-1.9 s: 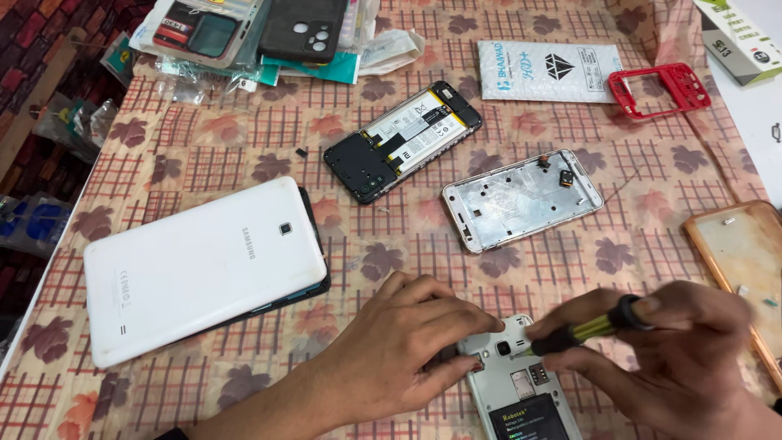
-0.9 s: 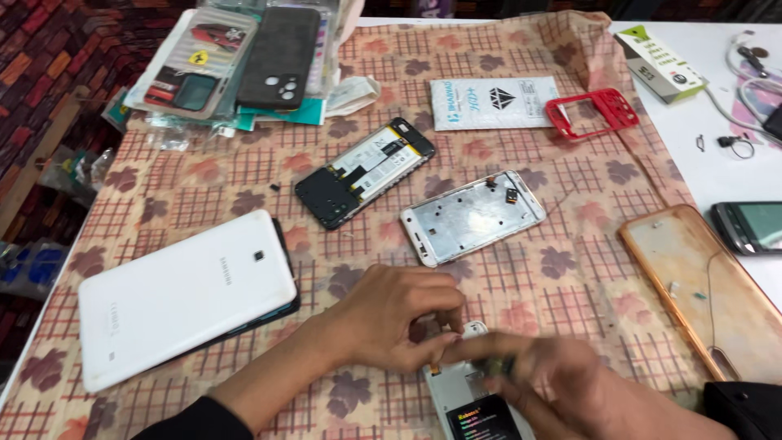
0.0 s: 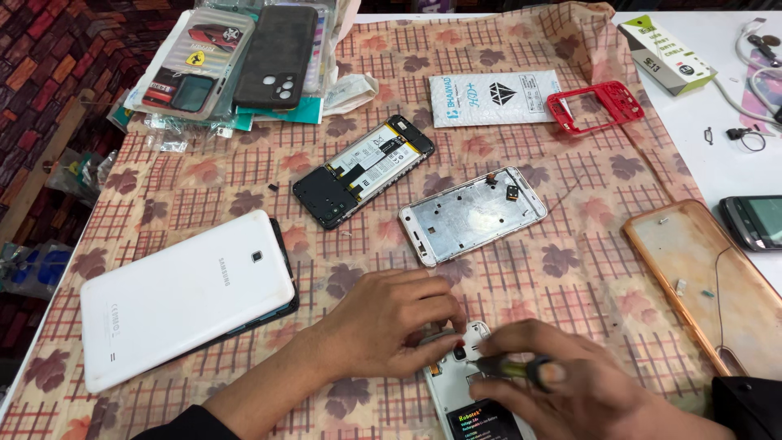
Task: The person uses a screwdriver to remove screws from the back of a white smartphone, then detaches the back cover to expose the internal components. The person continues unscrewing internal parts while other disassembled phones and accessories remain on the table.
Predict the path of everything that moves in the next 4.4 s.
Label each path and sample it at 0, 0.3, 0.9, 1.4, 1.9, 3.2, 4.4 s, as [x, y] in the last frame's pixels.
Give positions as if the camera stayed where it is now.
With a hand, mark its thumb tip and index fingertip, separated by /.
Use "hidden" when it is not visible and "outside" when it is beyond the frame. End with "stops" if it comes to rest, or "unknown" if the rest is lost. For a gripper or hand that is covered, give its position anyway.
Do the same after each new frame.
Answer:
black and green screwdriver: [513, 368] [513, 337] [626, 263] [626, 263] [564, 297] [549, 307] [528, 323]
right hand: [495, 392]/[542, 361] [494, 370]/[538, 320] [639, 301]/[635, 221] [634, 294]/[633, 220] [548, 327]/[613, 270] [534, 335]/[592, 292] [537, 355]/[572, 320]

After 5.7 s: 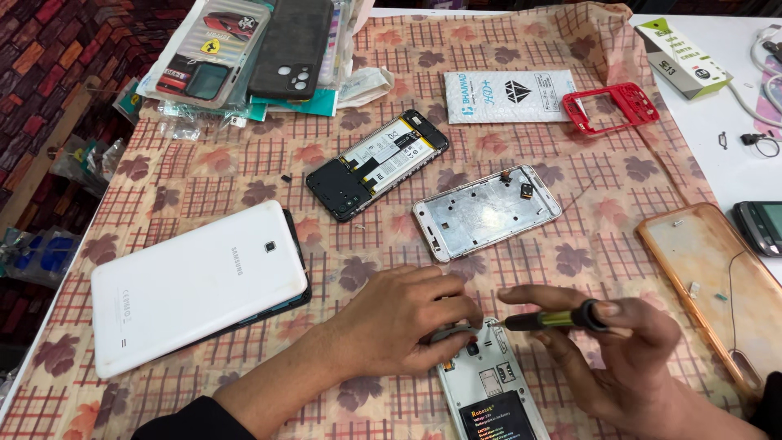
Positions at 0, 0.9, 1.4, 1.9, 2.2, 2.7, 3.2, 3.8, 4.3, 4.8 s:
black and green screwdriver: [552, 319] [537, 350] [552, 304] [573, 283] [587, 323] [580, 296] [585, 300] [585, 306] [584, 310] [582, 320]
white smartphone with exposed black battery: [487, 397] [488, 402] [491, 404] [496, 412] [496, 386] [487, 366] [494, 349] [494, 349] [495, 351] [495, 356]
left hand: [464, 342]/[464, 323] [473, 385]/[466, 332] outside/[503, 345] outside/[496, 347] [445, 424]/[475, 317] [435, 379]/[464, 295] [441, 312]/[448, 280] [433, 317]/[451, 287] [432, 317]/[452, 289] [434, 319]/[451, 294]
right hand: [542, 344]/[594, 324] [533, 395]/[581, 352] [560, 325]/[598, 297] [557, 312]/[625, 250] [577, 346]/[632, 274] [566, 325]/[633, 269] [576, 323]/[641, 268] [574, 326]/[641, 277] [571, 330]/[634, 282] [573, 335]/[635, 294]

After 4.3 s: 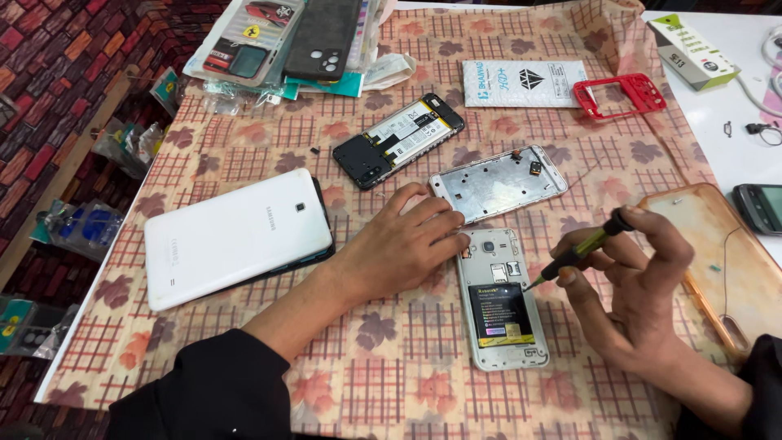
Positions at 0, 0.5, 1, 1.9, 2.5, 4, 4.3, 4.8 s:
black and green screwdriver: [580, 251] [578, 258] [566, 262] [567, 264] [564, 263] [588, 273] [634, 239] [587, 242]
white smartphone with exposed black battery: [500, 298] [501, 306] [501, 303] [494, 312] [499, 311] [499, 321] [499, 321] [493, 308]
left hand: [443, 268]/[463, 242] [445, 270]/[462, 245] [458, 269]/[464, 256] [479, 301]/[477, 274] [486, 325]/[491, 289] [521, 313]/[515, 289] [520, 296]/[515, 281] [444, 192]/[438, 186]
right hand: [569, 274]/[624, 219] [571, 276]/[624, 227] [564, 281]/[608, 231] [540, 296]/[595, 249] [557, 288]/[598, 235] [597, 282]/[659, 245] [631, 249]/[709, 210] [591, 254]/[639, 216]

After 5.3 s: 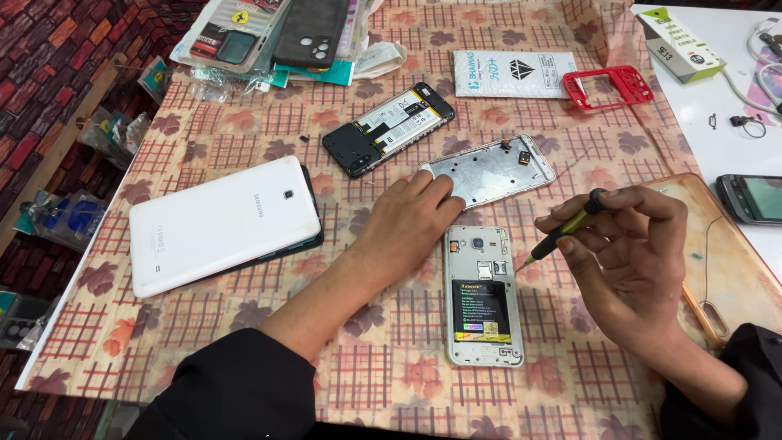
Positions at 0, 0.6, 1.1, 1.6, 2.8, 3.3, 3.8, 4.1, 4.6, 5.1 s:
black and green screwdriver: [563, 230] [561, 228] [560, 230] [565, 208] [503, 191] [505, 195] [514, 209] [509, 211] [519, 211] [522, 212]
silver phone frame with white edges: [489, 175] [430, 196] [433, 197] [426, 190] stops
left hand: [440, 217]/[452, 206] [396, 199]/[412, 195] [421, 198]/[437, 188] [451, 244]/[456, 224] [451, 248]/[454, 226] [451, 249]/[457, 228] [453, 245]/[456, 226] [453, 245]/[455, 227] [464, 278]/[466, 232] [445, 240]/[459, 226]
right hand: [569, 241]/[606, 200] [566, 244]/[603, 203] [565, 244]/[603, 201] [550, 232]/[609, 173] [487, 218]/[526, 151] [490, 222]/[527, 157] [498, 235]/[538, 182] [507, 237]/[531, 182] [514, 232]/[552, 179] [523, 222]/[556, 177]

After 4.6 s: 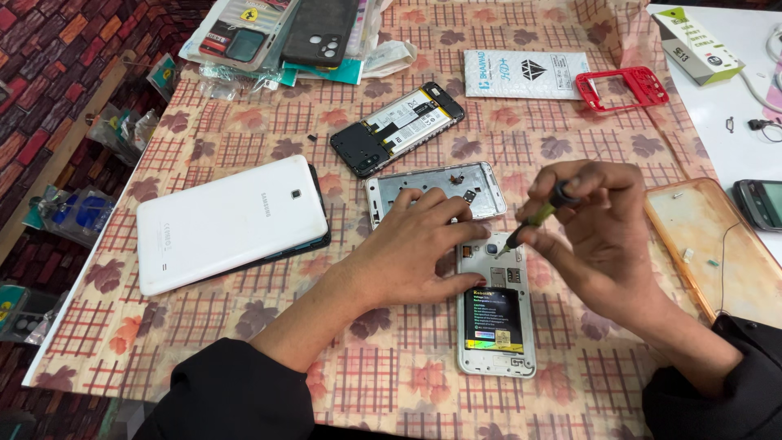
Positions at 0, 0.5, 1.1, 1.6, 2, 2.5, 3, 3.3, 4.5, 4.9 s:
black and green screwdriver: [535, 218] [538, 218] [534, 214] [533, 216] [532, 218] [535, 219] [530, 217] [529, 215] [537, 219] [571, 194]
left hand: [476, 284]/[478, 237] [456, 246]/[471, 231] [462, 246]/[468, 231] [463, 246]/[467, 233] [463, 247]/[464, 233] [464, 246]/[464, 235] [456, 248]/[463, 234] [459, 246]/[463, 233] [465, 247]/[467, 233] [490, 261]/[488, 249]
right hand: [529, 239]/[571, 186] [538, 229]/[574, 184] [533, 242]/[565, 180] [531, 240]/[567, 186] [527, 246]/[564, 191] [521, 247]/[566, 189] [528, 245]/[563, 187] [529, 240]/[559, 187] [537, 230]/[582, 186] [581, 205]/[625, 166]

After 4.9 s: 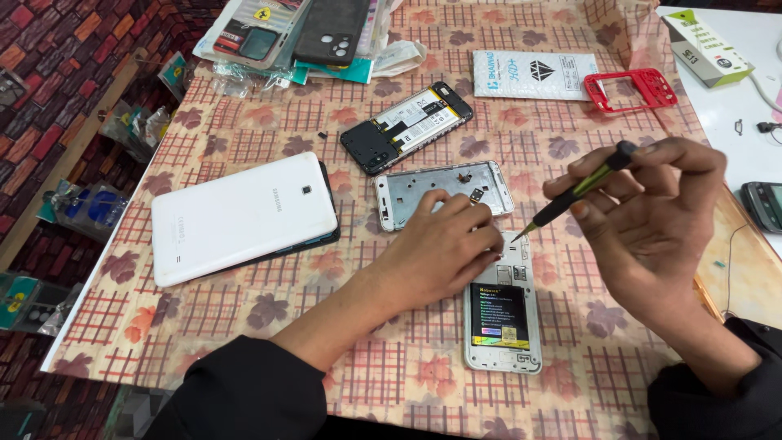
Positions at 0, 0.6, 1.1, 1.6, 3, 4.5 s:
black and green screwdriver: [574, 191] [589, 181] [579, 187] [576, 193] [507, 244] [491, 270]
white smartphone with exposed black battery: [501, 301] [497, 303] [497, 303] [497, 302] [497, 304] [505, 318]
left hand: [493, 257]/[491, 245] [495, 252]/[498, 244] [485, 252]/[499, 239] [490, 258]/[495, 244] [456, 277]/[459, 238] [474, 262]/[460, 248]
right hand: [583, 201]/[627, 163] [594, 191]/[652, 148] [586, 194]/[639, 155] [585, 202]/[635, 158] [513, 261]/[551, 214] [489, 295]/[517, 255]

